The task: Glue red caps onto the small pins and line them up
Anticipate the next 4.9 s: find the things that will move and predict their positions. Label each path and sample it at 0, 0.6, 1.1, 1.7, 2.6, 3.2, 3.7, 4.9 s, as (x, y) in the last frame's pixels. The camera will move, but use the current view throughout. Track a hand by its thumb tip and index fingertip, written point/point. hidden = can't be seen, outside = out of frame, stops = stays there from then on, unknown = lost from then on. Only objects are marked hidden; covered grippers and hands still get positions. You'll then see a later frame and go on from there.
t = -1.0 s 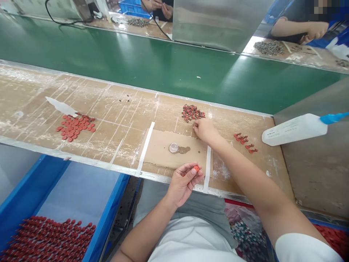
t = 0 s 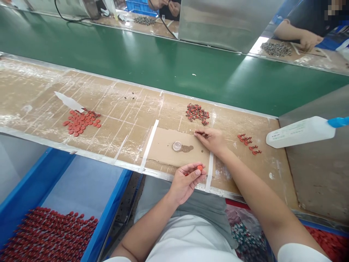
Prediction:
red round cap: (200, 168) (198, 168) (197, 168) (193, 165) (195, 162) (195, 162) (195, 162) (208, 166)
small red and black pin: (196, 135) (179, 142) (178, 142) (189, 136) (203, 160) (202, 160) (202, 162) (216, 167)
left hand: (201, 172)/(200, 164) (198, 171)/(198, 163) (197, 170)/(198, 164) (192, 168)/(192, 161) (193, 163)/(195, 158) (193, 163)/(194, 159) (194, 164)/(195, 160) (210, 172)/(207, 163)
right hand: (196, 134)/(195, 131) (182, 142)/(180, 140) (180, 144)/(178, 141) (191, 136)/(191, 132) (202, 165)/(206, 157) (201, 166)/(205, 159) (200, 167)/(205, 160) (212, 170)/(218, 167)

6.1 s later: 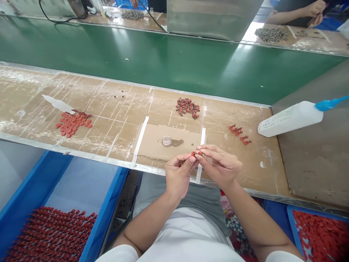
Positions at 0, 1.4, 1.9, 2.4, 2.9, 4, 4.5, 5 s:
red round cap: (193, 154) (200, 159) (200, 159) (201, 160) (201, 161) (205, 163) (208, 166) (210, 169)
small red and black pin: (200, 154) (208, 157) (208, 157) (208, 158) (209, 158) (211, 156) (213, 158) (214, 160)
left hand: (194, 158)/(192, 156) (202, 165)/(196, 160) (204, 166)/(197, 160) (206, 168)/(197, 161) (206, 169)/(197, 163) (208, 167)/(201, 163) (210, 169)/(202, 164) (213, 173)/(203, 167)
right hand: (198, 158)/(201, 153) (203, 162)/(209, 156) (206, 161)/(210, 153) (207, 160)/(209, 154) (207, 161)/(209, 155) (208, 161)/(209, 153) (210, 162)/(210, 154) (211, 164)/(212, 155)

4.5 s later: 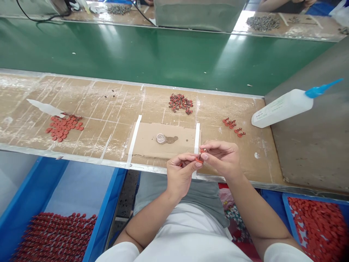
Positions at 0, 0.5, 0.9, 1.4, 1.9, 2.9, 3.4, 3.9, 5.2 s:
red round cap: (199, 160) (201, 164) (205, 170) (206, 173) (206, 171) (206, 167) (243, 142) stops
small red and black pin: (202, 152) (204, 154) (209, 162) (209, 164) (209, 162) (211, 157) (247, 140) (245, 137) (245, 137)
handful of red round caps: hidden hidden hidden (186, 170) (186, 170) hidden hidden (189, 161) hidden
left hand: (202, 163)/(194, 159) (205, 167)/(195, 161) (208, 174)/(198, 166) (210, 180)/(199, 169) (208, 174)/(199, 167) (210, 170)/(202, 161) (198, 158)/(194, 154) (184, 144)/(199, 143) (199, 167)/(199, 158)
right hand: (201, 156)/(201, 148) (202, 158)/(203, 149) (208, 165)/(209, 156) (210, 168)/(209, 158) (208, 166)/(208, 157) (209, 162)/(211, 153) (245, 142)/(247, 141) (236, 153)/(241, 146) (208, 173)/(207, 168)

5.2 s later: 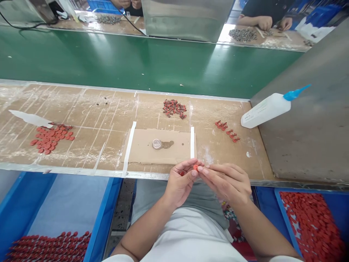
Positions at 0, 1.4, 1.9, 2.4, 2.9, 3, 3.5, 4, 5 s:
red round cap: (196, 167) (155, 166) (152, 164) (152, 163) (152, 163) (152, 163) (150, 164) (150, 161) (150, 160)
small red and black pin: hidden (180, 119) (180, 119) (178, 118) (177, 119) (176, 120) (173, 130) (158, 134) (156, 139)
left hand: (196, 170)/(196, 161) (153, 168)/(154, 162) (150, 166)/(151, 161) (150, 165)/(151, 160) (150, 165)/(151, 160) (150, 164)/(151, 160) (148, 166)/(148, 160) (149, 164)/(149, 158) (148, 163)/(150, 157)
right hand: (206, 175)/(204, 171) (182, 113)/(183, 115) (180, 120)/(178, 119) (179, 115)/(179, 115) (178, 118)/(176, 116) (179, 118)/(176, 115) (174, 133)/(174, 130) (160, 137)/(160, 132) (158, 142)/(156, 139)

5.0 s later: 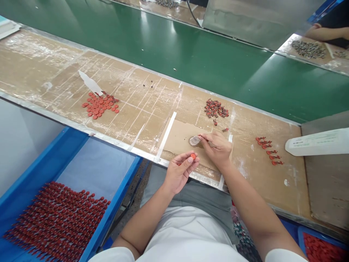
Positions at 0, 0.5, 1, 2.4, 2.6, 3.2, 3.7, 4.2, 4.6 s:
red round cap: (194, 156) (196, 155) (208, 160) (205, 159) (205, 159) (212, 161) (231, 165) (245, 166) (246, 164)
small red and black pin: (200, 137) (220, 134) (229, 150) (210, 158) (211, 158) (216, 161) (236, 166) (251, 165) (251, 163)
left hand: (192, 158)/(193, 153) (193, 157)/(193, 152) (202, 162)/(201, 154) (201, 162)/(199, 154) (202, 162)/(200, 155) (207, 167)/(205, 157) (222, 171)/(220, 161) (234, 172)/(229, 161) (236, 171)/(231, 160)
right hand: (201, 140)/(199, 136) (223, 132)/(219, 135) (226, 153)/(227, 146) (207, 165)/(213, 157) (207, 166)/(214, 158) (210, 166)/(217, 160) (224, 170)/(234, 166) (233, 170)/(244, 163) (234, 169)/(244, 160)

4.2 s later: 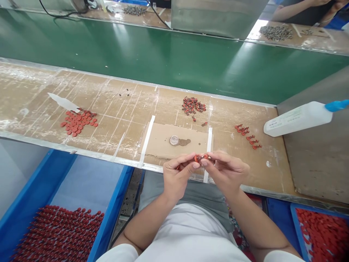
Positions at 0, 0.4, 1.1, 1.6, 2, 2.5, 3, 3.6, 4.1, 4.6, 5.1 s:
red round cap: (197, 158) (200, 156) (202, 159) (205, 164) (209, 165) (237, 135) stops
small red and black pin: (205, 156) (207, 154) (208, 153) (212, 157) (216, 158) (242, 134) stops
red round cap: hidden hidden hidden hidden hidden hidden hidden (193, 167) (203, 168) (194, 162) (181, 159)
handful of red round caps: hidden hidden hidden (184, 167) (185, 166) (186, 165) (187, 164) (192, 162) hidden hidden hidden
left hand: (199, 165)/(194, 155) (201, 164)/(196, 154) (203, 165)/(197, 154) (203, 167)/(198, 161) (206, 169)/(201, 161) (190, 150)/(195, 149) (185, 147)/(198, 146) (190, 145)/(206, 145) (202, 169)/(205, 162) (192, 164)/(194, 158) (180, 159)/(180, 154)
right hand: (202, 163)/(207, 155) (203, 161)/(208, 151) (204, 158)/(209, 150) (205, 164)/(210, 152) (207, 165)/(213, 153) (236, 136)/(240, 134) (239, 135)/(243, 132) (195, 173)/(197, 163) (212, 180)/(213, 176) (200, 170)/(196, 166) (204, 123)/(206, 122)

